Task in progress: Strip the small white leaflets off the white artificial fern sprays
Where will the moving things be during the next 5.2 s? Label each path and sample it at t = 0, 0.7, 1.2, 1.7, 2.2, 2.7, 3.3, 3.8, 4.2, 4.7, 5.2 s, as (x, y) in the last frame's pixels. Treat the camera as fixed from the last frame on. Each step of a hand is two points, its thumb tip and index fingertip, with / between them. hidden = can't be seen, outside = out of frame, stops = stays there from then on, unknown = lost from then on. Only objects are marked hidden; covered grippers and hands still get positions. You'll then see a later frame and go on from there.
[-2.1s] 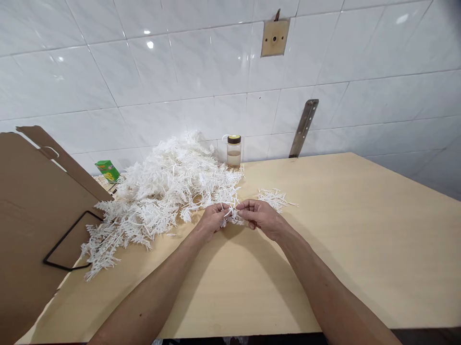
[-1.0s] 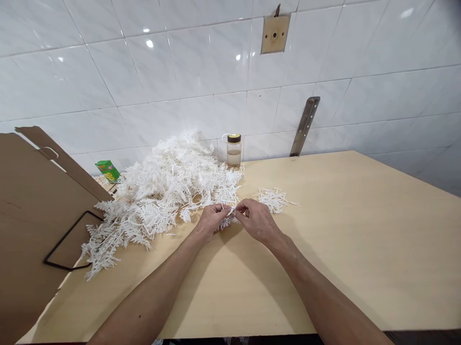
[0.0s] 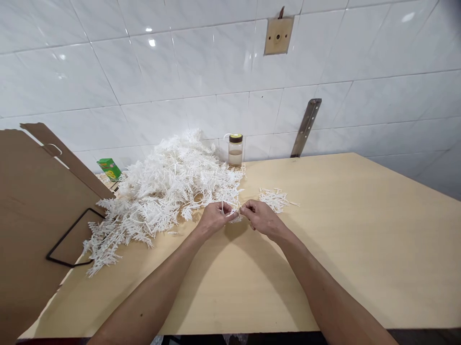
left hand: (241, 214)/(231, 214) (233, 215)/(236, 217) (231, 216)/(235, 218) (238, 217)/(237, 222) (239, 213)/(237, 218) (233, 216)/(237, 219) (238, 217)/(230, 223) (241, 209)/(233, 216) (236, 209)/(234, 211) (230, 212)/(233, 214) (240, 210)/(235, 217)
right hand: (241, 209)/(244, 214) (243, 211)/(240, 215) (243, 210)/(243, 216) (253, 204)/(250, 209) (243, 210)/(240, 214) (244, 214)/(242, 218) (241, 213)/(241, 219) (262, 201)/(261, 201) (252, 204)/(250, 204) (238, 213)/(238, 209) (243, 203)/(242, 211)

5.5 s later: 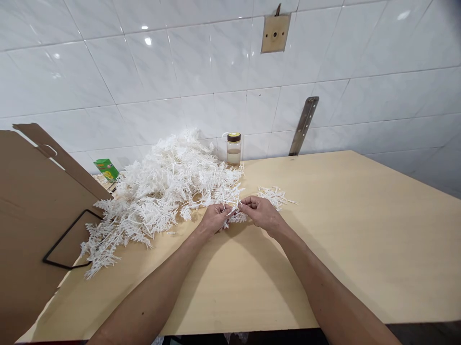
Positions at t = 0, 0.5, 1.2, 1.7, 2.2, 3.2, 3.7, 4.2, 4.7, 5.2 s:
left hand: (238, 207)/(232, 215) (237, 208)/(232, 215) (232, 211)/(235, 214) (230, 202)/(231, 210) (229, 201)/(231, 205) (238, 207)/(233, 215) stops
right hand: (240, 206)/(241, 210) (239, 209)/(241, 217) (243, 213)/(240, 214) (265, 193)/(262, 200) (241, 209)/(241, 211) (242, 201)/(246, 204) (240, 200)/(242, 211) (240, 214)/(241, 213) (243, 216)/(242, 212) (240, 207)/(243, 214)

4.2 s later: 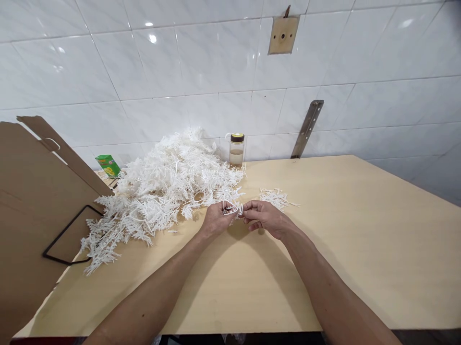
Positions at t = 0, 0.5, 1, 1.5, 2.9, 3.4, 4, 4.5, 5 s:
white artificial fern spray: (235, 209) (235, 211) (235, 210) (235, 211) (233, 212) (233, 213) (234, 214) (232, 218) (236, 211)
right hand: (242, 215)/(243, 213) (244, 217)/(244, 213) (242, 207)/(245, 215) (244, 211)/(242, 214) (240, 211)/(241, 213) (238, 210)/(241, 213) (246, 211)/(242, 210) (253, 199)/(254, 208) (244, 207)/(243, 214)

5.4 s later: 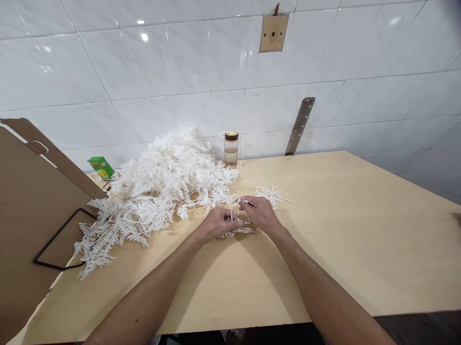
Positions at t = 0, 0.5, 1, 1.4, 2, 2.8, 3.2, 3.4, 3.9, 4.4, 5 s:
white artificial fern spray: (234, 221) (236, 218) (226, 210) (224, 207) (229, 213) (230, 213) (231, 212) stops
left hand: (244, 224)/(238, 227) (246, 222)/(247, 216) (233, 202)/(231, 204) (231, 202)/(226, 195) (236, 206)/(231, 204) (237, 209)/(232, 214) (236, 210)/(232, 216) stops
right hand: (240, 201)/(239, 210) (233, 215)/(240, 218) (232, 222)/(233, 231) (241, 211)/(239, 214) (235, 208)/(239, 214) (241, 207)/(240, 210) (241, 205)/(239, 207) (241, 207)/(239, 207) (245, 206)/(242, 209) (243, 200)/(244, 207) (238, 212)/(240, 213)

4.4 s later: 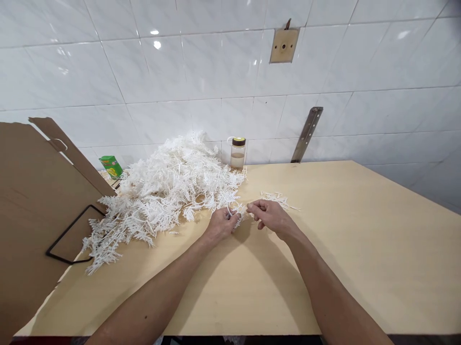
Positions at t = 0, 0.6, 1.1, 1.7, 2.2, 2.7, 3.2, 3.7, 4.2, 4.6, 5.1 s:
left hand: (240, 214)/(237, 222) (240, 214)/(237, 220) (240, 215)/(236, 221) (239, 214)/(234, 220) (242, 216)/(236, 222) (236, 213)/(234, 220) (237, 213)/(236, 218) (238, 214)/(234, 219) (241, 215)/(236, 223) (231, 209)/(230, 212) (234, 211)/(234, 217)
right hand: (249, 205)/(250, 212) (244, 216)/(246, 218) (245, 213)/(243, 218) (244, 211)/(242, 215) (246, 208)/(245, 211) (256, 200)/(254, 203) (241, 213)/(239, 215) (243, 213)/(243, 218) (247, 211)/(245, 216) (265, 203)/(263, 199) (236, 209)/(240, 223)

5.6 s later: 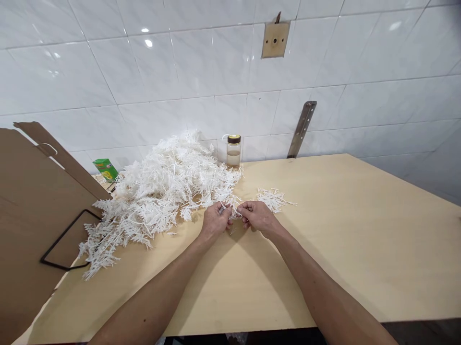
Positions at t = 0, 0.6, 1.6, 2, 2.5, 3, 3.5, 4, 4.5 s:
left hand: (233, 208)/(231, 209) (234, 207)/(230, 212) (229, 199)/(229, 205) (233, 201)/(233, 206) (233, 201)/(234, 204) (235, 202)/(234, 207) (233, 204)/(232, 210) (234, 204)/(231, 212) (235, 201)/(233, 210)
right hand: (237, 209)/(238, 214) (236, 212)/(237, 219) (244, 202)/(244, 206) (228, 210)/(234, 216) (229, 209)/(234, 216) (231, 212)/(236, 217) (232, 214)/(235, 212) (231, 213)/(234, 219) (251, 205)/(251, 208)

